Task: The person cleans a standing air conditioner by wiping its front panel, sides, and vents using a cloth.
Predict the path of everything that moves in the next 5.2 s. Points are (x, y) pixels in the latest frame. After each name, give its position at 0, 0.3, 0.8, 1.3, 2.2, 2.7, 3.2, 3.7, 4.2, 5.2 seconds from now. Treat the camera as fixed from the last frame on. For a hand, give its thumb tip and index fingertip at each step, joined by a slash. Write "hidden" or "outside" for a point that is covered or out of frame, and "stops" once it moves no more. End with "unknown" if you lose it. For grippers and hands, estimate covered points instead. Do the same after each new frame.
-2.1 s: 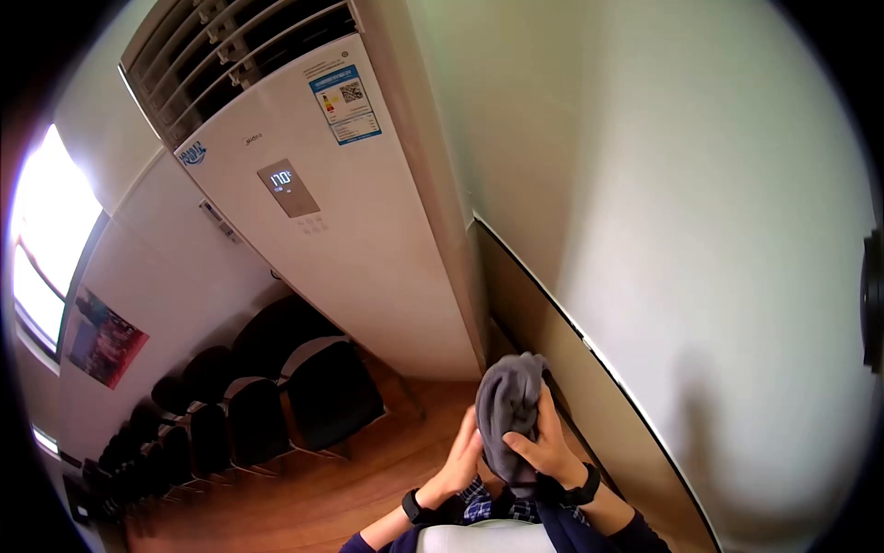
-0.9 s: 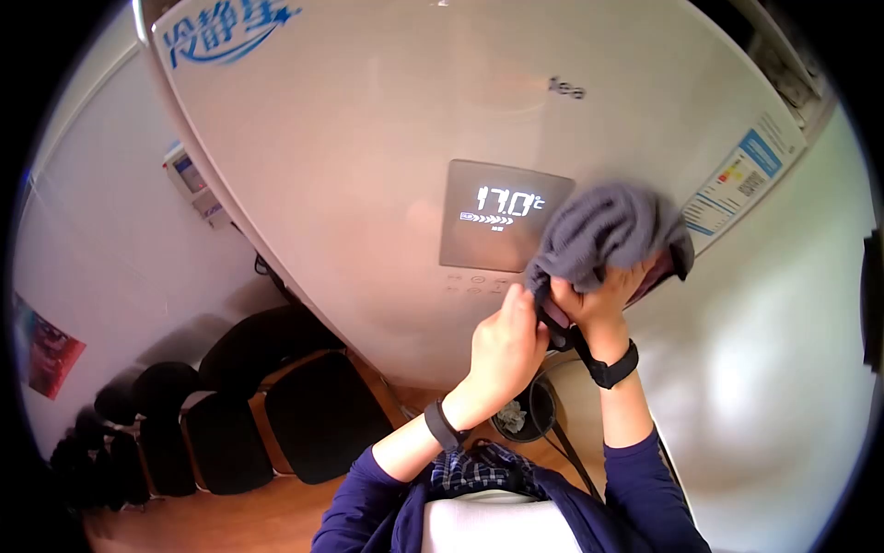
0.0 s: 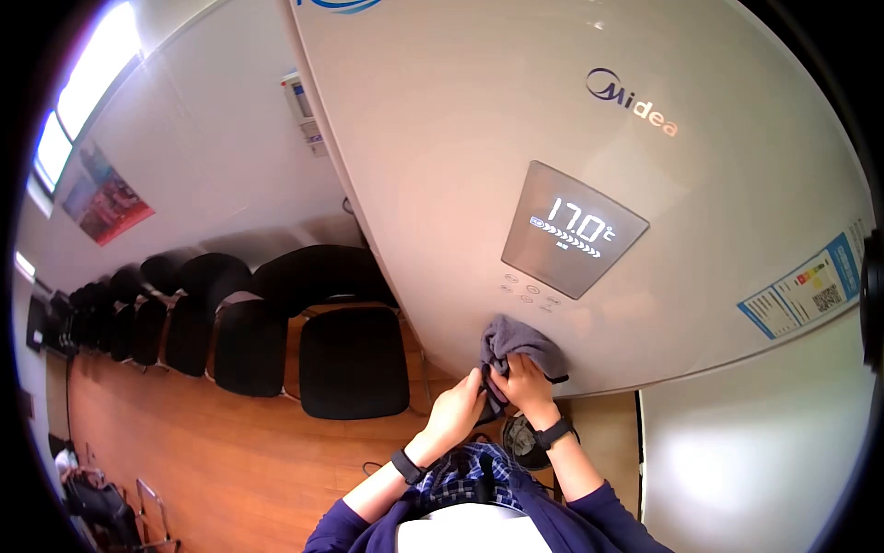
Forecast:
gray and purple cleaning cloth: (517, 353) (445, 302) (470, 341) (390, 227) (427, 262) (421, 208) (437, 307) (401, 210) (382, 272) (397, 275)
left hand: (483, 396)/(477, 377) (422, 366)/(410, 350) (446, 395)/(434, 378) (340, 285)/(339, 264) (382, 291)/(384, 276) (349, 244)/(351, 222) (390, 325)/(393, 316) (353, 250)/(351, 219) (332, 271)/(334, 254) (379, 228)/(380, 215)
right hand: (491, 366)/(504, 351) (420, 329)/(431, 284) (448, 353)/(459, 319) (353, 237)/(377, 223) (384, 256)/(407, 244) (383, 216)/(415, 195) (405, 309)/(437, 294) (362, 238)/(388, 200) (395, 304)/(412, 276) (425, 307)/(449, 285)

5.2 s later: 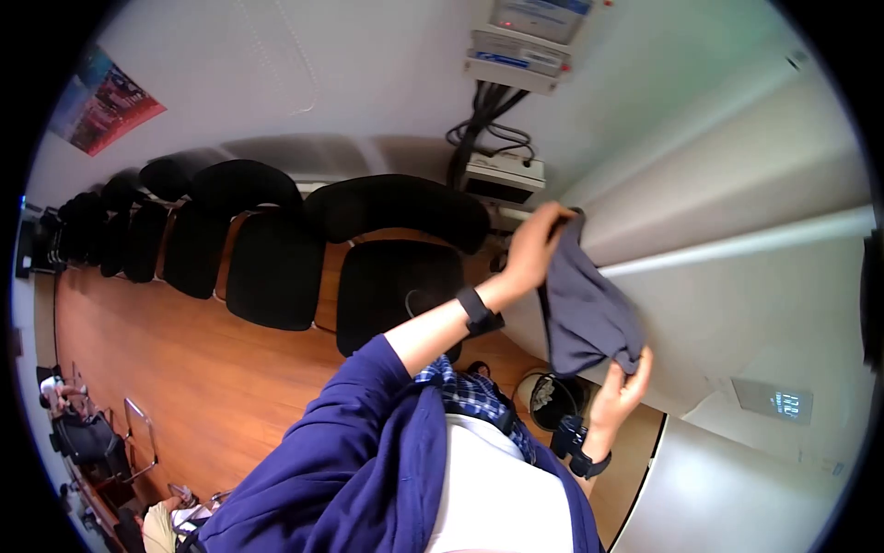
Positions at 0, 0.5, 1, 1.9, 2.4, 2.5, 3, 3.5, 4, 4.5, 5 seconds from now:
gray and purple cleaning cloth: (586, 307) (601, 288) (584, 286) (533, 389) (550, 394) (542, 386) (532, 413) (520, 348) (534, 250) (539, 243) (528, 250)
left hand: (564, 231)/(569, 216) (603, 234)/(612, 214) (565, 253)/(566, 232) (533, 375)/(543, 371) (559, 381)/(565, 379) (551, 373)/(556, 372) (542, 403)/(546, 405) (512, 316)/(519, 321) (520, 262)/(532, 238) (524, 250)/(538, 229) (514, 251)/(527, 231)
right hand: (615, 359)/(638, 341) (649, 345)/(666, 330) (614, 319)/(635, 304) (535, 402)/(551, 393) (550, 401)/(557, 399) (541, 390)/(548, 392) (524, 419)/(531, 417) (516, 372)/(526, 375) (510, 246)/(525, 242) (524, 241)/(542, 245) (514, 252)/(528, 258)

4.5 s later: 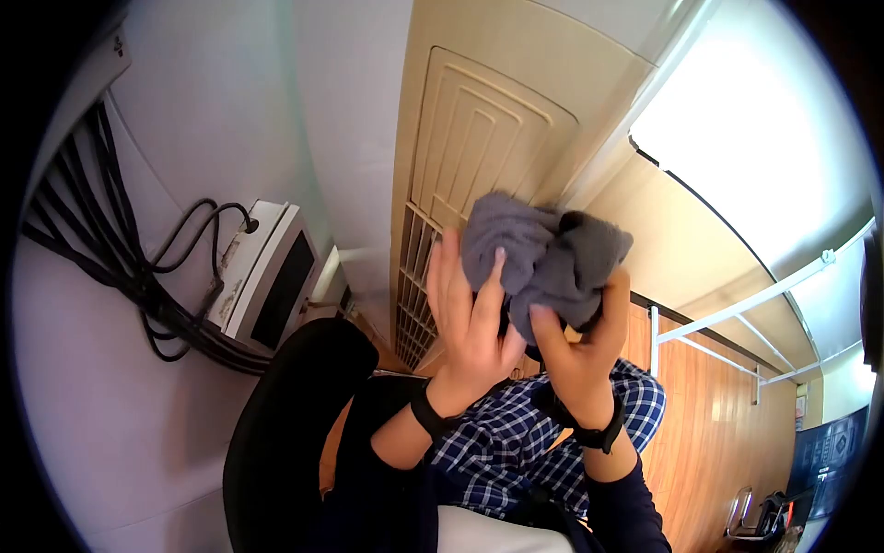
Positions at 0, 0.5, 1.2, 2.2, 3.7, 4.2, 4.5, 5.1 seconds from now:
gray and purple cleaning cloth: (541, 263) (518, 292) (544, 277) (500, 307) (551, 199) (595, 241) (598, 208) (579, 202)
beige air conditioner access cover: (483, 145) (483, 145) (495, 143) (526, 136) stops
left hand: (520, 304)/(498, 252) (503, 325)/(471, 281) (497, 299)/(502, 227) (490, 337)/(496, 325) (567, 317)/(474, 307) (589, 312)/(593, 264) (576, 331)/(558, 277) (565, 314)/(546, 271)
right hand: (530, 303)/(568, 261) (518, 328)/(541, 300) (540, 339)/(560, 303) (518, 311)/(528, 283) (528, 284)/(599, 218) (581, 242)/(603, 204) (606, 223)/(647, 164) (587, 236)/(634, 181)

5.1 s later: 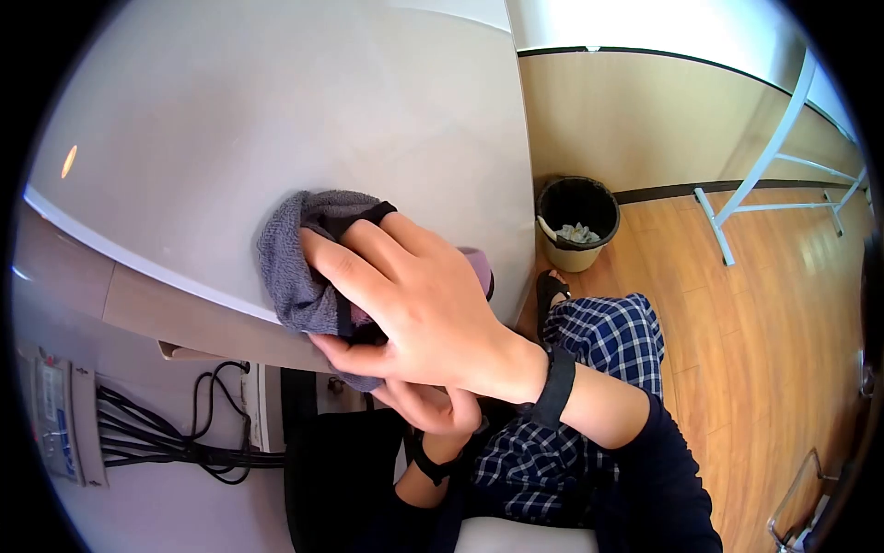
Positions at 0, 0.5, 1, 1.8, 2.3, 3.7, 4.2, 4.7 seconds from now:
gray and purple cleaning cloth: (331, 276) (444, 226) (456, 295) (415, 269) (452, 243) (415, 332) (457, 341) (432, 316)
left hand: (443, 361)/(382, 340) (502, 316)/(459, 271) (487, 352)/(459, 322) (480, 343)/(422, 314) (496, 321)/(467, 288) (476, 370)/(438, 346) (478, 374)/(461, 348) (459, 348)/(444, 328)
right hand: (331, 328)/(309, 243) (440, 242)/(442, 183) (476, 305)/(464, 266) (439, 298)/(413, 246) (465, 253)/(453, 222) (412, 344)/(418, 304) (465, 323)/(479, 320) (433, 293)/(445, 287)

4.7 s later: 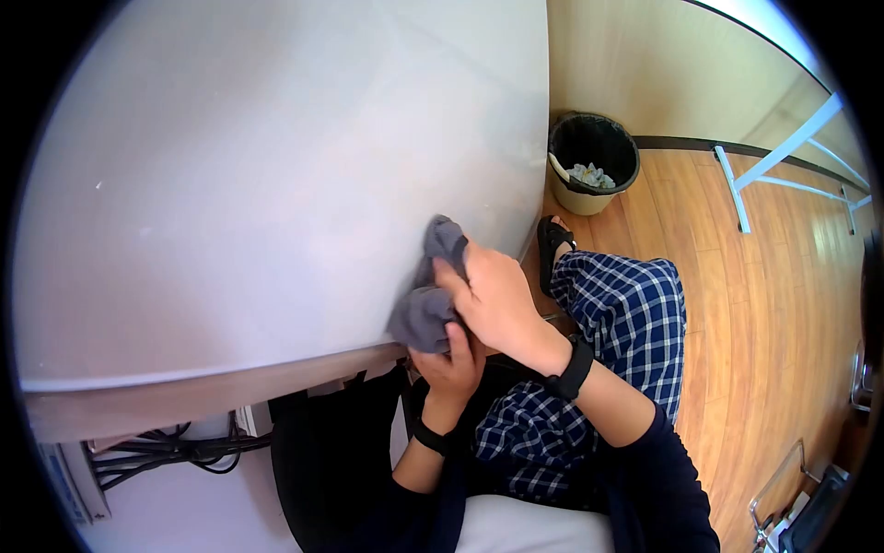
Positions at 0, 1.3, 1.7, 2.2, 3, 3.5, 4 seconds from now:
gray and purple cleaning cloth: (431, 290) (423, 356) (369, 407) (401, 376) (408, 371) (401, 365) (291, 399)
left hand: (465, 326)/(447, 307) (426, 377)/(412, 375) (372, 422)/(358, 422) (397, 393)/(388, 387) (407, 397)/(401, 389) (412, 391)/(407, 383) (353, 433)/(300, 452)
right hand: (434, 263)/(448, 252) (429, 351)/(444, 334) (392, 402)/(401, 373) (425, 380)/(424, 358) (431, 379)/(434, 360) (426, 373)/(426, 350) (339, 459)/(278, 425)

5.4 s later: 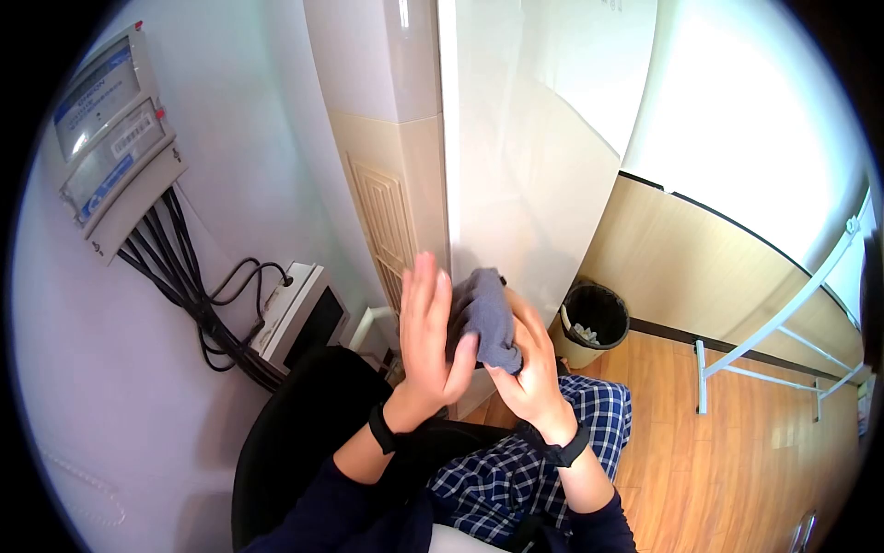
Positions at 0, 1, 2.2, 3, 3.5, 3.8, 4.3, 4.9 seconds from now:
gray and purple cleaning cloth: (483, 318) (476, 297) (392, 328) (398, 319) (429, 330) (464, 247) (469, 251) (463, 254)
left hand: (474, 331)/(435, 268) (438, 328)/(435, 290) (421, 321)/(402, 290) (449, 332)/(433, 297) (480, 324)/(461, 289) (500, 288)/(481, 249) (501, 293)/(483, 259) (513, 302)/(504, 269)
right hand: (478, 359)/(487, 304) (456, 335)/(467, 291) (432, 370)/(390, 336) (428, 357)/(393, 328) (443, 356)/(456, 309) (495, 249)/(512, 204) (482, 258)/(495, 208) (480, 255)/(482, 202)

